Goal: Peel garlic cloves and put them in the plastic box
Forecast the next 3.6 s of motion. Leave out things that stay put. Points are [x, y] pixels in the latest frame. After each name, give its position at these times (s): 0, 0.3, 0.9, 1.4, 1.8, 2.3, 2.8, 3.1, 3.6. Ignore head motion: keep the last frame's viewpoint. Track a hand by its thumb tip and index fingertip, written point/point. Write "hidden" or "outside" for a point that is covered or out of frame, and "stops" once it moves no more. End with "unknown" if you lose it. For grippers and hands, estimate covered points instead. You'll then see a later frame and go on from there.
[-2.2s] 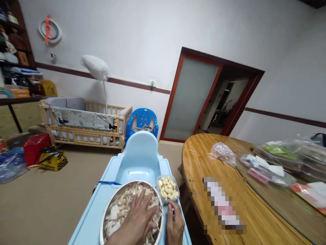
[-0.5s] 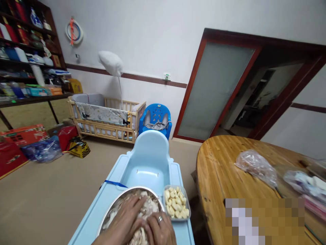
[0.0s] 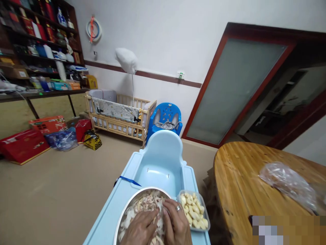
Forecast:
pile of papery garlic skins: [145, 216] [144, 214] [147, 216] [147, 218] [147, 217] [141, 224] [144, 226] stops
left hand: [153, 225]/[163, 220] [157, 236]/[165, 222] [138, 202]/[149, 195] [139, 213]/[144, 197] [138, 212]/[143, 199] [126, 216]/[134, 209] outside/[138, 232] [130, 233]/[138, 229] [137, 221]/[145, 213]
right hand: [167, 211]/[162, 203] [160, 203]/[155, 200] [155, 218]/[150, 214] [156, 217]/[152, 208] [159, 213]/[155, 203] [154, 235]/[151, 220] [151, 232]/[147, 219] [153, 226]/[149, 216] [150, 239]/[145, 224]

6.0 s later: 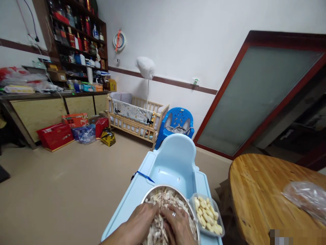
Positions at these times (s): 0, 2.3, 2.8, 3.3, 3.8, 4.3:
pile of papery garlic skins: [163, 216] [166, 220] [165, 218] [166, 227] [165, 231] [165, 230]
left hand: [153, 218]/[162, 214] [167, 227]/[175, 224] [164, 226]/[185, 224] [166, 225]/[175, 230] [164, 219]/[176, 222] [160, 219]/[174, 216]
right hand: [166, 221]/[159, 212] [187, 244]/[184, 234] [175, 243]/[170, 220] [192, 243]/[182, 231] outside outside

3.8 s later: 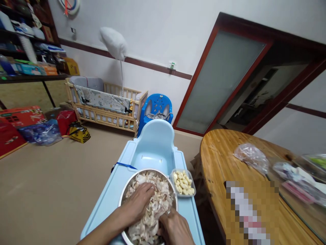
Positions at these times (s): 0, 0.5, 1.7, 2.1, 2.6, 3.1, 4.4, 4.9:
pile of papery garlic skins: [149, 206] [149, 205] [150, 198] [151, 197] [150, 198] [148, 202] [149, 197] [148, 199]
left hand: [147, 197]/[158, 196] [144, 198]/[157, 192] [146, 210]/[156, 200] [147, 202]/[154, 193] [147, 201]/[154, 193] [144, 201]/[154, 193] [152, 195]/[154, 191] [152, 194]/[154, 192]
right hand: [165, 225]/[159, 226] [157, 235]/[156, 224] [157, 225]/[155, 217] [157, 222]/[158, 224] [156, 223]/[154, 224] [172, 226]/[163, 215] [155, 206]/[152, 206] [155, 206]/[152, 209]

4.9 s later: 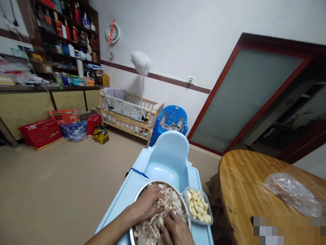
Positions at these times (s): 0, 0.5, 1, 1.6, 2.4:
pile of papery garlic skins: [159, 214] [159, 209] [159, 204] [161, 203] [163, 207]
unpeeled garlic clove: [160, 222] [181, 211] [171, 198] hidden hidden
left hand: [163, 210]/[165, 208] [161, 229]/[173, 216] [162, 212]/[169, 208] [155, 205]/[162, 189] [160, 203]/[169, 192]
right hand: [165, 225]/[161, 227] [183, 213]/[179, 210] [174, 202]/[171, 198] [163, 200]/[161, 193] [172, 202]/[167, 198]

